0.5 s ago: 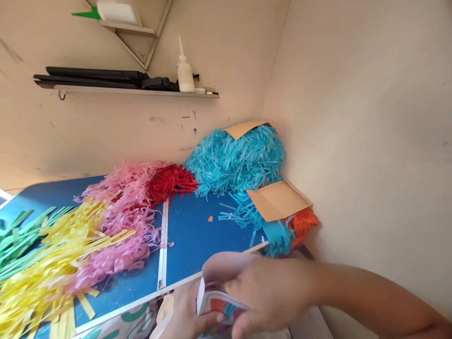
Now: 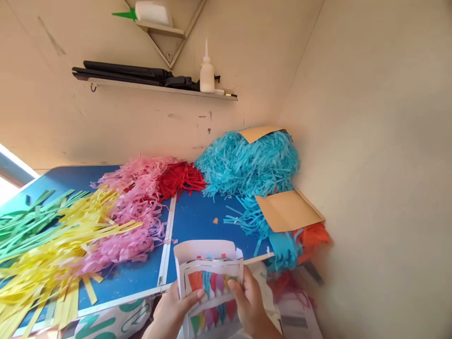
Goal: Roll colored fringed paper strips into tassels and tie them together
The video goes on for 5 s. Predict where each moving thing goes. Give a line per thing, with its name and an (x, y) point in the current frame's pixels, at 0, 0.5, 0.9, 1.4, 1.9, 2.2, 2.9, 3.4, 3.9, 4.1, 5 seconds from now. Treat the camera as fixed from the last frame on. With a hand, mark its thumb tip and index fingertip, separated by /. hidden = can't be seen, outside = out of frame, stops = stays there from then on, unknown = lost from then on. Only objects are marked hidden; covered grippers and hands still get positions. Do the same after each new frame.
white packet printed with colorful tassels: (210, 294) (214, 280) (213, 279) (215, 279) (214, 279) (214, 278) (214, 278) (212, 275) (213, 283) (214, 284) (211, 286)
right hand: (230, 281)/(226, 261) (231, 262)/(234, 240) (232, 256)/(233, 243) (233, 242)/(230, 242) (227, 239)/(231, 236) (226, 240)/(228, 235) (226, 236)/(224, 239) (226, 246)/(219, 240) (227, 250)/(225, 242) (227, 251)/(225, 245) (224, 254)/(217, 248)

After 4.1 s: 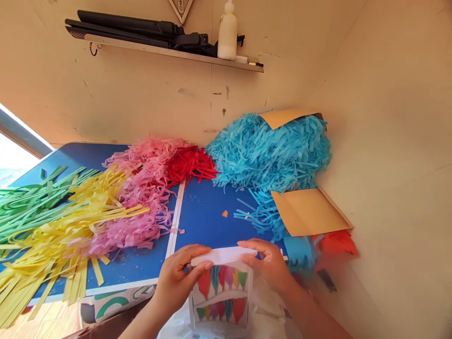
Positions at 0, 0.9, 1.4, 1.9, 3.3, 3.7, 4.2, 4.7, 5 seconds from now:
white packet printed with colorful tassels: (222, 291) (219, 296) (221, 298) (215, 314) (222, 313) (236, 309) (248, 310) (252, 308) (254, 309)
left hand: (209, 259)/(210, 252) (211, 261)/(225, 249) (218, 266)/(222, 256) (208, 268)/(210, 272) (217, 289)/(201, 271) (238, 284)/(243, 256) (250, 288)/(267, 275) (250, 297)/(260, 285) (249, 299)/(260, 287)
right hand: (239, 255)/(236, 245) (236, 260)/(228, 249) (235, 265)/(227, 254) (227, 266)/(222, 266) (239, 280)/(239, 258) (248, 287)/(248, 288) (257, 298)/(252, 296) (252, 302)/(244, 290) (254, 304)/(245, 286)

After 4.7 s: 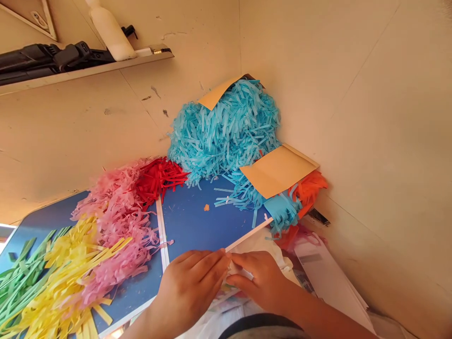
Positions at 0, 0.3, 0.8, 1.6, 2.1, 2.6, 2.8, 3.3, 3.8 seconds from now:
white packet printed with colorful tassels: (230, 282) (231, 283) (230, 276) (230, 280) (229, 290) (229, 300) (229, 300) (228, 302) (223, 282)
left hand: (221, 276)/(231, 260) (222, 277)/(231, 262) (221, 282)/(230, 266) (219, 305)/(229, 280) (220, 307)/(228, 290) (216, 323)/(226, 306) (214, 329)/(225, 309) (215, 329)/(226, 311) (206, 313)/(217, 285)
right hand: (229, 277)/(227, 269) (229, 278)/(226, 266) (232, 276)/(226, 273) (233, 289)/(225, 276) (236, 301)/(224, 283) (233, 315)/(223, 288) (233, 317)/(224, 287) (232, 316)/(223, 289) (241, 283)/(227, 262)

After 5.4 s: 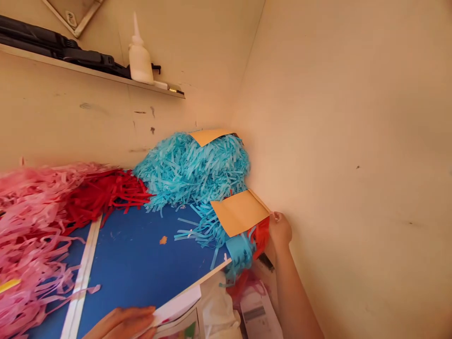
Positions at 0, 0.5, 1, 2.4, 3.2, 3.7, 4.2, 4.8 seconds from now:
brown paper envelope: (240, 212) (244, 209) outside (203, 320) (220, 266) (232, 228) stops
clear round sticker: hidden hidden hidden hidden hidden hidden (160, 294) (165, 316)
right hand: (273, 213)/(271, 216) (273, 201)/(270, 206) (239, 315)/(238, 323) (190, 329)/outside (227, 240)/(237, 209) (198, 319)/(217, 262) outside/(143, 329) outside

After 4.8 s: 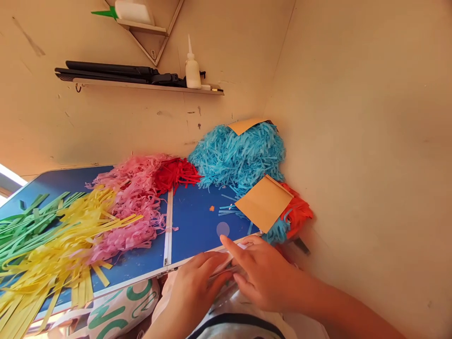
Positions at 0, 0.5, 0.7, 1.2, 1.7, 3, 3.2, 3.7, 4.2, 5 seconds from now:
white packet printed with colorful tassels: (227, 278) (231, 276) (229, 276) (231, 273) (237, 265) (226, 253) (229, 251) (220, 252) stops
clear round sticker: (223, 230) (231, 226) (228, 229) (229, 235) (253, 215) hidden hidden hidden hidden hidden
left hand: (227, 271)/(228, 258) (228, 269)/(230, 260) (229, 269)/(231, 261) (232, 272)/(233, 261) (229, 278)/(230, 263) (208, 261)/(216, 250) (213, 264)/(220, 252) (210, 268)/(215, 257) stops
right hand: (237, 274)/(221, 241) (246, 272)/(230, 236) (243, 276)/(227, 241) (243, 281)/(226, 245) (244, 259)/(255, 218) (278, 272)/(283, 232) (244, 266)/(242, 263) (224, 257)/(224, 258) (224, 255)/(225, 256) (225, 256)/(230, 254)

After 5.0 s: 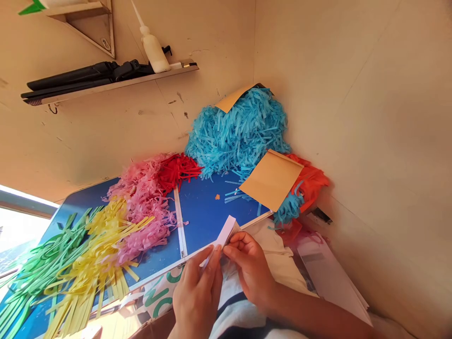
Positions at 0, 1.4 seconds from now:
white packet printed with colorful tassels: (222, 241) outside

